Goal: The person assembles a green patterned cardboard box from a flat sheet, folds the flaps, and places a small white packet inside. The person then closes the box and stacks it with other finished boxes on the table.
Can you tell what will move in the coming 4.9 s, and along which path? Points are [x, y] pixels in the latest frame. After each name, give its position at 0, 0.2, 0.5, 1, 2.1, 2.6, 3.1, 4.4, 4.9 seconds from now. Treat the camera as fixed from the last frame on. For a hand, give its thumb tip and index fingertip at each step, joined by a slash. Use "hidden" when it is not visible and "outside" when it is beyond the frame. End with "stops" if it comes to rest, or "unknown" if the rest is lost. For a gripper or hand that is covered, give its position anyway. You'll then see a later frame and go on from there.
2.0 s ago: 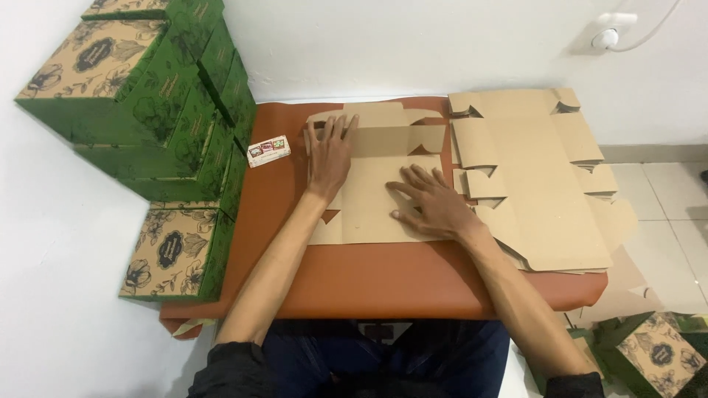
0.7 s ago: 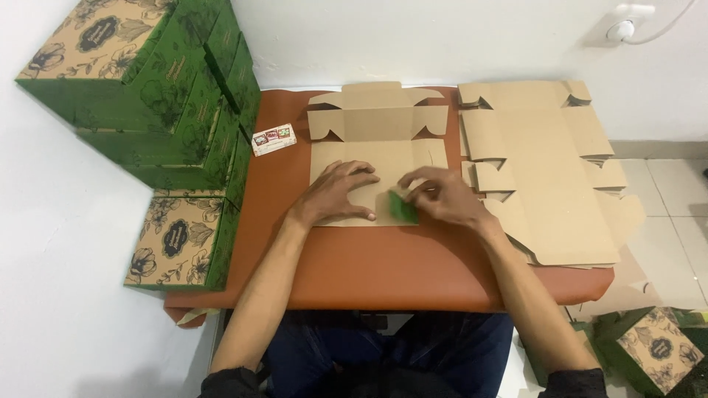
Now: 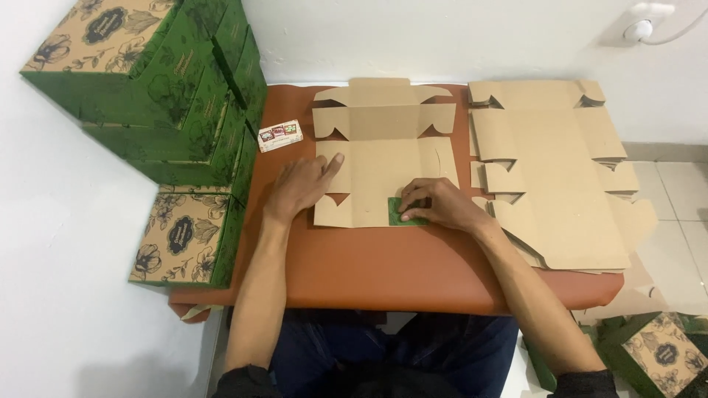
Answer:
green patterned cardboard box: [384, 157] [384, 157] [385, 156] [385, 157] [386, 156] [381, 144] [389, 145] [389, 142] [388, 158]
left hand: [339, 156]/[321, 187] [356, 169]/[355, 171] [376, 219]/[374, 202] [379, 223]/[379, 203] [349, 205]/[332, 206] [368, 198]/[357, 195] [369, 177]/[368, 165] [382, 172]/[369, 188] [382, 205]/[387, 193]
right hand: [403, 220]/[400, 211] [401, 221]/[400, 211] [402, 220]/[400, 212] [402, 220]/[401, 213] [429, 206]/[445, 207] [413, 192]/[417, 190] [411, 177]/[418, 163] [424, 180]/[427, 179] [432, 173]/[441, 152]

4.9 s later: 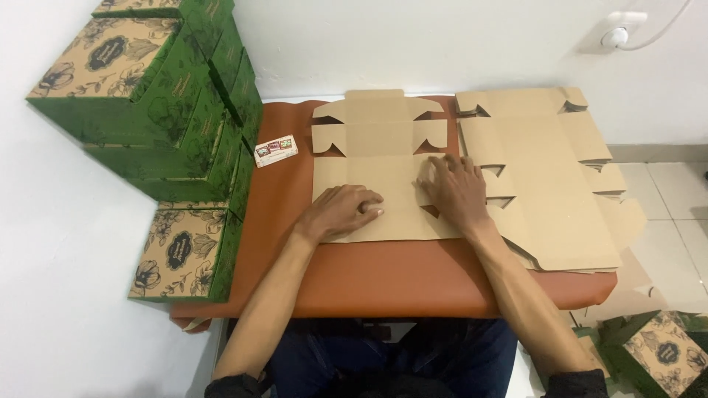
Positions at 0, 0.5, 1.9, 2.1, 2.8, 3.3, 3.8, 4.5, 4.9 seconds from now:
green patterned cardboard box: [379, 168] [382, 166] [383, 173] [385, 174] [381, 176] [382, 175] [382, 175] [386, 181] [386, 166]
left hand: [376, 213]/[380, 201] [387, 200]/[387, 173] [373, 196]/[357, 169] [377, 200]/[358, 169] [341, 167]/[331, 160] [369, 189]/[372, 176] [386, 202]/[378, 183] [338, 194]/[349, 163] [333, 177]/[336, 149]
right hand: [423, 181]/[431, 161] [411, 173]/[427, 157] [427, 170]/[435, 154] [433, 161]/[438, 144] [401, 195]/[393, 184] [400, 194]/[392, 183] [399, 196]/[393, 183] [444, 139]/[460, 124] [464, 143]/[454, 128]

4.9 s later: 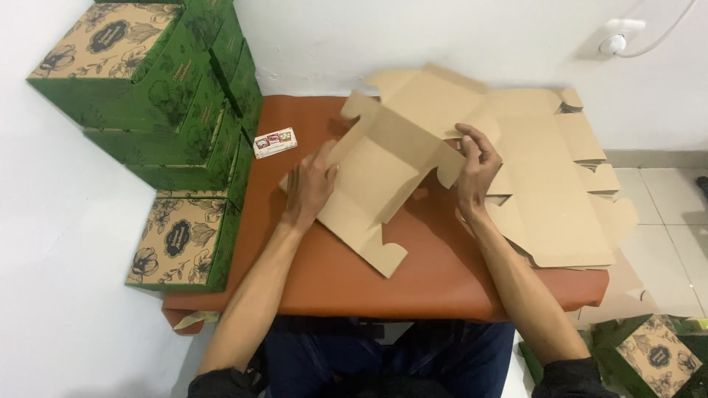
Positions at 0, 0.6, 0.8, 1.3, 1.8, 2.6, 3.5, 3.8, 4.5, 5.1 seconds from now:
green patterned cardboard box: [385, 160] [398, 155] [397, 156] [391, 145] [394, 144] [391, 142] [391, 141] [389, 139] [392, 144] [392, 145]
left hand: [332, 170]/[335, 143] [339, 211]/[368, 194] [345, 226]/[371, 198] [368, 197]/[366, 194] [370, 178]/[372, 169] [380, 175]/[380, 163] [369, 171]/[368, 147] [368, 171]/[367, 147] [377, 178]/[377, 156] [384, 182]/[381, 159]
right hand: [463, 139]/[453, 124] [463, 163]/[452, 145] [425, 187]/[415, 174] [403, 175]/[397, 172] [400, 175]/[395, 170] [394, 176]/[386, 166] [441, 206]/[416, 152] [447, 196]/[426, 168] [398, 174]/[402, 171] [392, 189]/[400, 178]

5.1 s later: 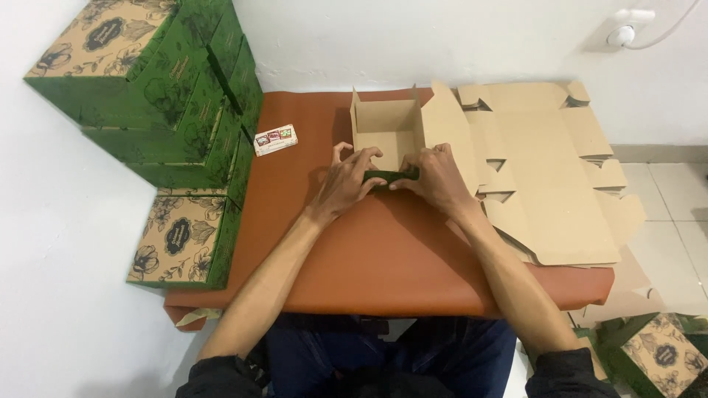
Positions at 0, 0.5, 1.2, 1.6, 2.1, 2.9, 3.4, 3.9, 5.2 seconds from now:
green patterned cardboard box: [393, 142] [394, 142] [387, 143] [382, 159] [380, 167] [385, 150] stops
left hand: [385, 179]/[382, 156] [383, 181]/[382, 158] [399, 198]/[395, 167] [329, 148]/[342, 146] [359, 208]/[373, 192] [371, 180]/[378, 164] [360, 165]/[373, 146] [354, 190]/[376, 157] [367, 175]/[369, 172]
right hand: [393, 186]/[401, 175] [396, 180]/[398, 173] [394, 171]/[403, 174] [440, 154]/[427, 147] [432, 151]/[420, 146] [413, 179]/[427, 174] [400, 179]/[408, 173] [400, 182]/[410, 173] [391, 182]/[395, 176]

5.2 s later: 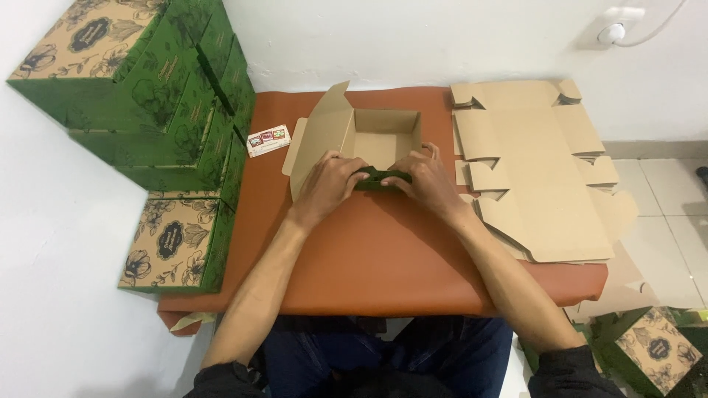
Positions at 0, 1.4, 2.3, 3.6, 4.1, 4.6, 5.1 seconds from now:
green patterned cardboard box: [378, 148] [374, 157] [391, 160] [394, 162] stops
small white printed packet: [268, 140] [268, 140] [268, 140] [278, 138] [282, 142] [408, 164] [391, 156]
left hand: [362, 175]/[364, 172] [372, 184]/[368, 187] [330, 171]/[357, 143] [286, 126]/[288, 127] [296, 143]/[292, 133] [371, 193]/[391, 166] [383, 171]/[383, 137]
right hand: [386, 181]/[390, 175] [417, 138]/[417, 134] [421, 154]/[433, 152] [426, 154]/[433, 158] [427, 152]/[433, 156] [416, 149]/[420, 116] [417, 147]/[422, 139]

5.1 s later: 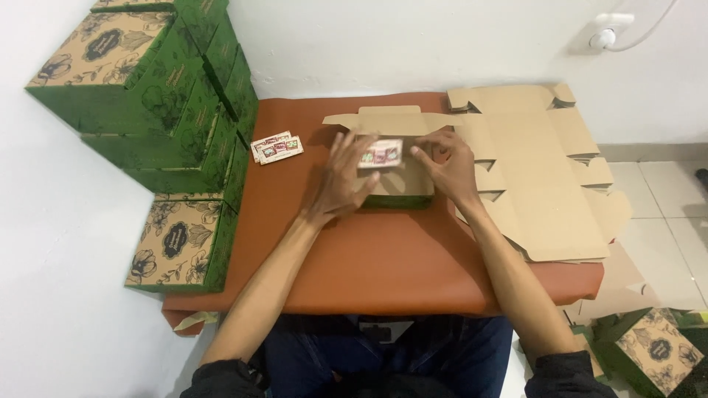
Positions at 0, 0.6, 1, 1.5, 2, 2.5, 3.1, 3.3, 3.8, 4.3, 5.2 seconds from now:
green patterned cardboard box: [394, 168] [397, 167] [388, 163] [390, 159] [390, 163] [386, 166] [387, 167] [386, 166] [385, 166] [385, 166] [376, 163]
small white printed packet: [381, 154] [379, 174] [379, 174] [379, 174] [379, 174] [379, 174] [379, 174] [379, 174] [379, 174] hidden hidden
left hand: [379, 173]/[379, 140] [356, 153]/[334, 120] [332, 138]/[327, 123] [329, 140]/[332, 136] [344, 157]/[343, 125] [350, 154]/[348, 128] [344, 152]/[349, 130] [341, 149]/[349, 129] [343, 150]/[353, 129] [362, 183]/[359, 143] [359, 174]/[369, 155]
right hand: [412, 149]/[417, 142] [430, 158]/[440, 113] [443, 132]/[440, 124] [432, 137]/[446, 128] [433, 151]/[433, 154] [428, 161]/[419, 131] [431, 156]/[421, 128] [432, 156]/[420, 129] [425, 158]/[417, 129] [413, 168]/[414, 138] [398, 184]/[390, 165]

